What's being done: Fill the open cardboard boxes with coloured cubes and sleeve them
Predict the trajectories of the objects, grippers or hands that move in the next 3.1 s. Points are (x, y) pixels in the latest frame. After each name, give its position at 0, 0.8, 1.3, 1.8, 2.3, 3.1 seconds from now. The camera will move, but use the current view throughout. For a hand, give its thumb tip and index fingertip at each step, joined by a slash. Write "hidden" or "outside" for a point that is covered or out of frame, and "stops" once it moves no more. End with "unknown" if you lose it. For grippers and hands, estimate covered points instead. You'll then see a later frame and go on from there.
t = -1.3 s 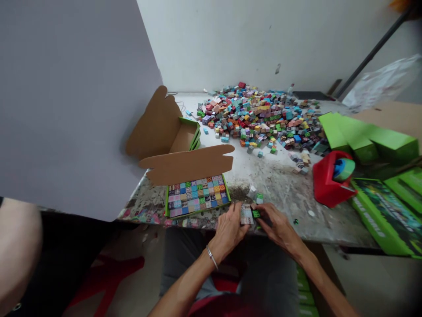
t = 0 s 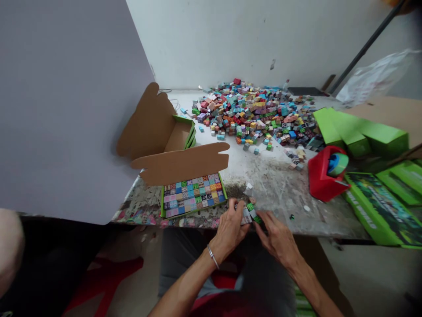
green cube: (253, 214) (253, 217) (255, 219) (253, 218) (253, 218) (265, 203)
green and grey cube: (250, 207) (251, 210) (252, 212) (250, 212) (251, 212) (264, 197)
brown cube: hidden hidden (256, 206) (261, 193) stops
left hand: (245, 225)/(247, 205) (252, 226)/(249, 201) (252, 225)/(250, 204) (248, 229)/(245, 198) (245, 225)/(246, 206) (242, 231)/(239, 202)
right hand: (258, 224)/(254, 214) (260, 223)/(249, 200) (258, 209)/(253, 206) (257, 221)/(255, 200) (257, 222)/(244, 201) (249, 227)/(251, 205)

